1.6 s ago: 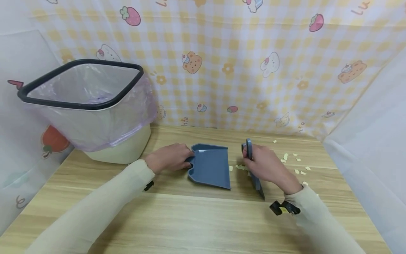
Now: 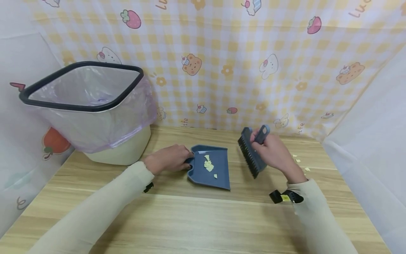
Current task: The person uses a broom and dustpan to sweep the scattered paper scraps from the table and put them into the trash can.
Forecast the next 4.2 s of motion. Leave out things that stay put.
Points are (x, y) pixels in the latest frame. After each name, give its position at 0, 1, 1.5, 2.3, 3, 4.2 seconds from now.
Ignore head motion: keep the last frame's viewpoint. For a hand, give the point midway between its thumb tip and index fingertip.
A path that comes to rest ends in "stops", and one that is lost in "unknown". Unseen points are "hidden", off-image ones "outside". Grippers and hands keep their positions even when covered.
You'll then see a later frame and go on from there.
blue hand broom: (252, 152) (251, 160) (238, 163) (219, 156) (218, 155) (248, 161)
right hand: (250, 142) (243, 154) (232, 156) (212, 147) (215, 143) (247, 149)

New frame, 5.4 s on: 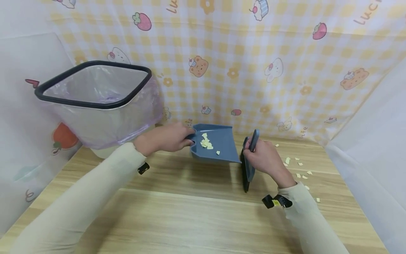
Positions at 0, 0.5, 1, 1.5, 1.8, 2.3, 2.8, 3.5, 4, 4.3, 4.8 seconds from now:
blue dustpan: (214, 143) (213, 134) (212, 122) (208, 109) (205, 103) (194, 91) (170, 81) (129, 81) (108, 79) (96, 75) (90, 69)
pile of yellow paper scraps: (206, 143) (206, 134) (204, 123) (200, 110) (197, 104) (186, 92) (163, 83) (124, 85) (101, 82) (90, 78) (82, 74)
left hand: (189, 143) (188, 133) (184, 121) (181, 105) (178, 97) (165, 86) (138, 78) (93, 80) (67, 79) (58, 76) (49, 75)

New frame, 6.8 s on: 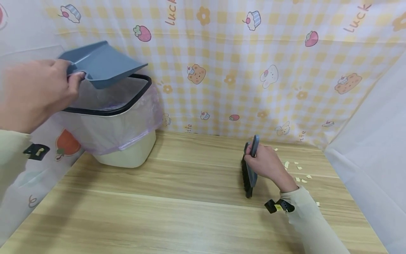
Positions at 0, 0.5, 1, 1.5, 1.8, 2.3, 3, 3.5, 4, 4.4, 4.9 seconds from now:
blue dustpan: hidden (135, 69) (170, 81) (197, 107) (207, 126) (214, 143) (217, 164) (218, 170) stops

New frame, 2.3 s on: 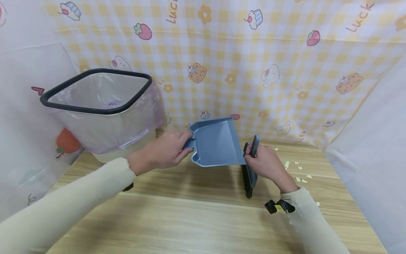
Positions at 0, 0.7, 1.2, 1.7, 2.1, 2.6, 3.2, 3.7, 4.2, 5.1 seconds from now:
blue dustpan: (214, 143) (217, 163) (218, 170) stops
blue hand broom: (251, 169) (250, 169) (250, 169) (250, 169) (249, 169) (249, 168) (265, 163) (296, 156) (295, 144) (283, 157)
left hand: (190, 144) (195, 161) (197, 166) stops
right hand: (247, 157) (247, 157) (246, 157) (245, 157) (244, 157) (244, 157) (262, 152) (291, 146) (295, 145) (283, 159)

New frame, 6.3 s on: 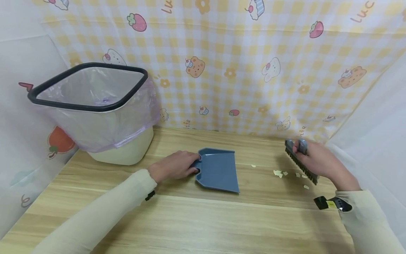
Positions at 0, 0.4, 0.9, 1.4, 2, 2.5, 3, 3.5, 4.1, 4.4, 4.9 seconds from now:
blue hand broom: (301, 160) (292, 162) (273, 160) (282, 160) (278, 172) (266, 164) (264, 163) (276, 164) (258, 168) (249, 167) (236, 164)
pile of yellow paper scraps: (279, 174) (279, 174) (273, 175) (271, 176) (270, 175) (259, 172) (253, 173) (253, 173) (252, 173) (244, 174) (233, 175)
right hand: (293, 153) (285, 156) (267, 154) (275, 152) (270, 157) (259, 151) (259, 153) (268, 153) (250, 157) (242, 156) (229, 153)

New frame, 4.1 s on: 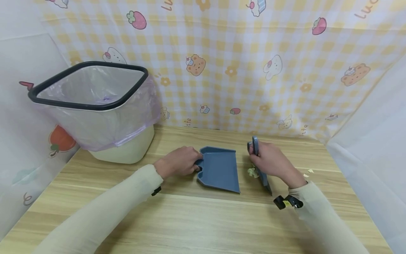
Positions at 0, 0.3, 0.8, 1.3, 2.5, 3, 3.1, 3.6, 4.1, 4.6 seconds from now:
blue hand broom: (259, 167) (250, 166) (237, 163) (226, 156) (232, 157) (236, 156) (240, 156) (255, 162) stops
pile of yellow paper scraps: (253, 172) (245, 173) (234, 174) (219, 170) (216, 169) (216, 169) (216, 169) (216, 169) (216, 169) (217, 163)
right hand: (252, 156) (243, 155) (229, 152) (220, 148) (229, 149) (234, 145) (238, 145) (253, 149) stops

